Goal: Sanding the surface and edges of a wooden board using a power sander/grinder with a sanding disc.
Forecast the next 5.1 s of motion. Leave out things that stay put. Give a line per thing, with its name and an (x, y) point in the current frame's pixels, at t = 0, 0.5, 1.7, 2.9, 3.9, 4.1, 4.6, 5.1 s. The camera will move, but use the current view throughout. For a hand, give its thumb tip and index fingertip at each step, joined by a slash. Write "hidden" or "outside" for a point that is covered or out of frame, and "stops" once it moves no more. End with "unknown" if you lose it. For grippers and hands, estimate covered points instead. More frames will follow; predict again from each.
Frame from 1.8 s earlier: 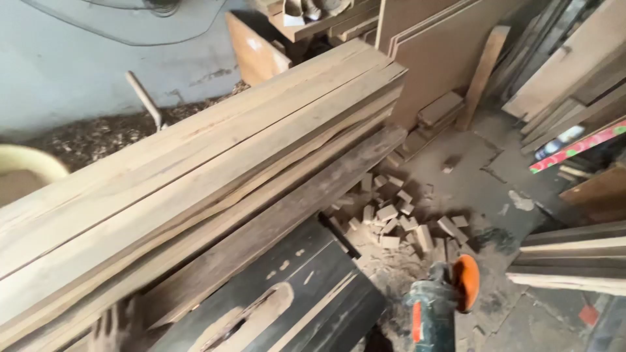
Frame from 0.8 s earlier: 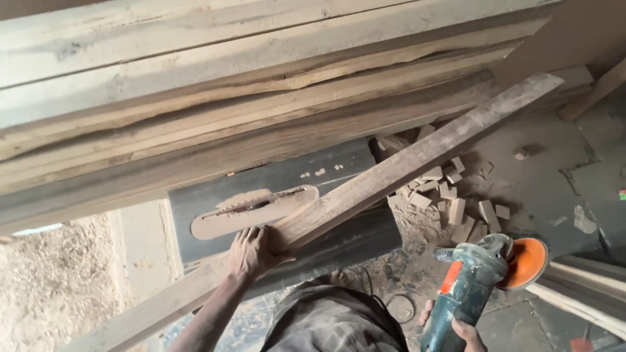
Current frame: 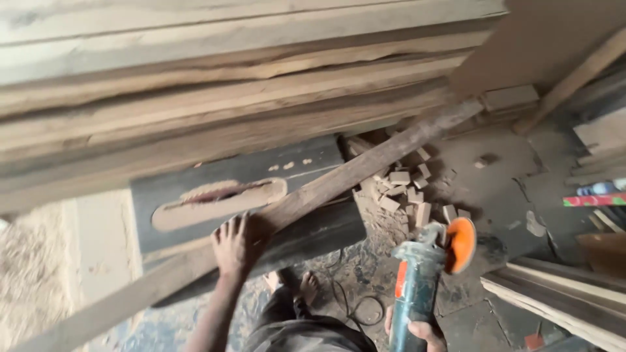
angle grinder with orange sanding disc: (419, 279) (308, 279) outside outside outside outside outside outside
long dark wooden board: (256, 227) outside stops
left hand: (274, 240)/(251, 216) (278, 314)/(275, 300) outside outside outside outside outside outside
right hand: (415, 325)/(393, 308) (365, 308)/(317, 318) outside outside/(193, 335) outside outside outside outside

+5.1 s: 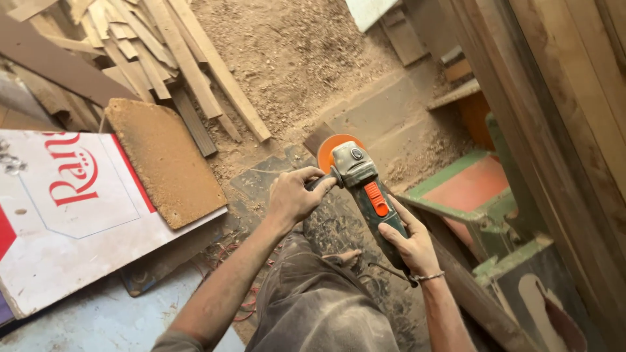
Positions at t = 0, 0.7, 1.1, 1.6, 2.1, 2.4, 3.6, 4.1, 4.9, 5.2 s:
angle grinder with orange sanding disc: (366, 184) (428, 236) (446, 258) (357, 177) (392, 208) (424, 238) (432, 240) (460, 290) outside (491, 334)
left hand: (332, 182)/(325, 179) (398, 231)/(389, 221) (421, 249)/(409, 238) (328, 178)/(321, 173) (358, 204)/(352, 197) (399, 229)/(390, 221) (407, 233)/(399, 223) (441, 278)/(433, 266) (515, 351)/(506, 335) (487, 322)/(477, 306)
right hand: (381, 226)/(388, 196) (439, 282)/(445, 252) (450, 304)/(457, 274) (373, 226)/(381, 196) (403, 257)/(411, 225) (430, 285)/(437, 256) (437, 289)/(445, 263) (459, 338)/(469, 313) outside outside/(484, 350)

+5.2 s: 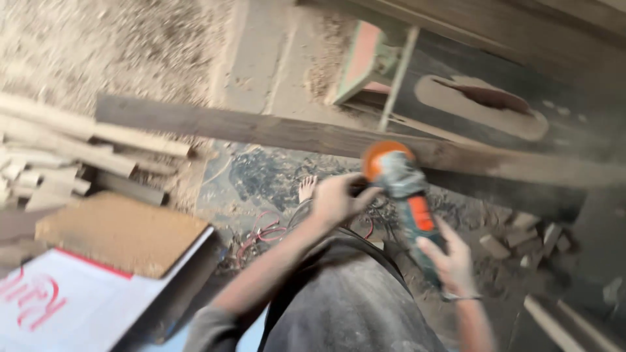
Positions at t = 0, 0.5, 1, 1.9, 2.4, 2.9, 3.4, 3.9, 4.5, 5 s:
angle grinder with orange sanding disc: (409, 196) (277, 157) (385, 184) (551, 216) (372, 194) (485, 210) (613, 234) outside (492, 202) (615, 208)
left hand: (379, 191)/(371, 181) (244, 164)/(239, 160) (350, 184)/(340, 178) (514, 202)/(499, 191) (349, 203)/(339, 196) (456, 206)/(442, 198) (588, 226)/(569, 216) outside (467, 212)/(457, 205) (591, 205)/(575, 199)
right hand: (422, 236)/(430, 211) (303, 199)/(312, 168) (407, 231)/(419, 201) (542, 263)/(551, 236) (409, 238)/(412, 203) (502, 258)/(513, 229) (623, 286)/outside outside (533, 250)/(532, 215) outside

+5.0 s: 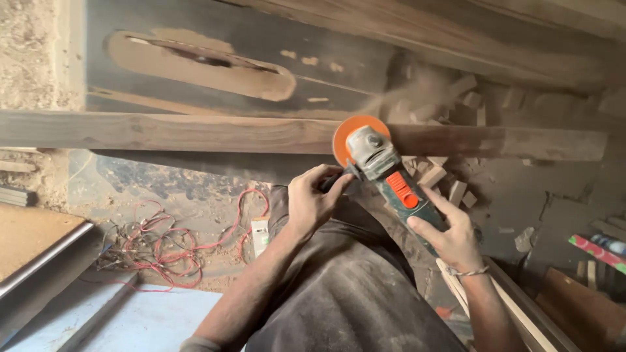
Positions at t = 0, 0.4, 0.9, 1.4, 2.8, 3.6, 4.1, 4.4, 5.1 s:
angle grinder with orange sanding disc: (385, 174) (471, 182) (502, 197) (431, 202) (502, 210) outside (618, 224) (547, 217) (625, 216)
left hand: (350, 175)/(341, 170) (437, 178)/(426, 172) (470, 190)/(460, 180) (394, 203)/(384, 197) (473, 211)/(467, 203) (611, 199)/(596, 190) (613, 211)/(602, 199) (544, 217)/(541, 209) (614, 203)/(600, 196)
right hand: (410, 219)/(421, 186) (485, 232)/(496, 200) (506, 240)/(508, 219) (454, 252)/(457, 218) (532, 260)/(524, 229) (625, 259)/outside (603, 268)/(602, 260) (568, 265)/(553, 243) (619, 266)/(617, 252)

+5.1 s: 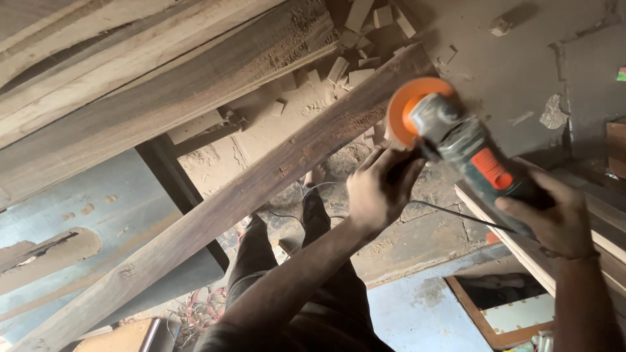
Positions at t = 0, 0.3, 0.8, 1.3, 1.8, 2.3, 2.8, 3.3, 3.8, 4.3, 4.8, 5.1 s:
angle grinder with orange sanding disc: (469, 152) (498, 131) (478, 103) (492, 234) (418, 264) (383, 250) (282, 284) (260, 289) (283, 251) (240, 258) (158, 304) (99, 350)
long dark wooden board: (108, 290) (108, 290) (108, 290) (108, 290) (108, 290) (111, 234) (105, 246) (133, 239) (118, 223) (134, 253) stops
left hand: (419, 162)/(409, 156) (441, 146)/(431, 131) (424, 119)/(413, 109) (470, 221)/(470, 211) (386, 271)/(388, 248) (137, 249)/(78, 233) (118, 256)/(83, 237) (145, 261)/(100, 238) (132, 243)/(92, 232) (154, 328)/(171, 309) outside/(136, 349) outside
right hand: (500, 209)/(504, 185) (511, 192)/(521, 175) (502, 168)/(506, 142) (512, 255)/(480, 240) (404, 274)/(402, 252) (360, 263)/(366, 239) (270, 305)/(277, 271) (253, 313)/(257, 278) (282, 281)/(281, 253) (293, 241)/(303, 221) (201, 289)/(209, 267) (130, 350)/(137, 327)

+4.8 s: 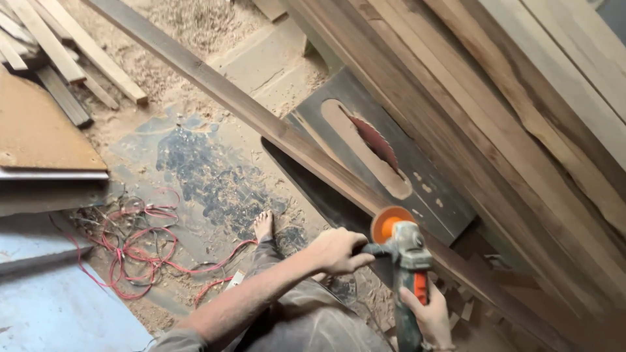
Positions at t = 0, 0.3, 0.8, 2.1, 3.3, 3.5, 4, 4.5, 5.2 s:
angle grinder with orange sanding disc: (411, 267) (349, 217) (247, 136) (411, 249) (332, 184) (356, 209) (410, 272) (460, 331) (398, 242)
left hand: (374, 265)/(361, 256) (318, 215)/(307, 212) (208, 140)/(206, 136) (380, 228)/(376, 219) (301, 170)/(297, 161) (327, 194)/(322, 181) (391, 254)/(384, 239) (451, 310)/(441, 293) (380, 239)/(377, 228)
right hand: (409, 289)/(412, 282) (346, 244)/(353, 236) (271, 188)/(279, 169) (406, 300)/(404, 290) (339, 234)/(352, 216) (360, 262)/(372, 246) (407, 328)/(413, 313) outside (413, 301)/(417, 281)

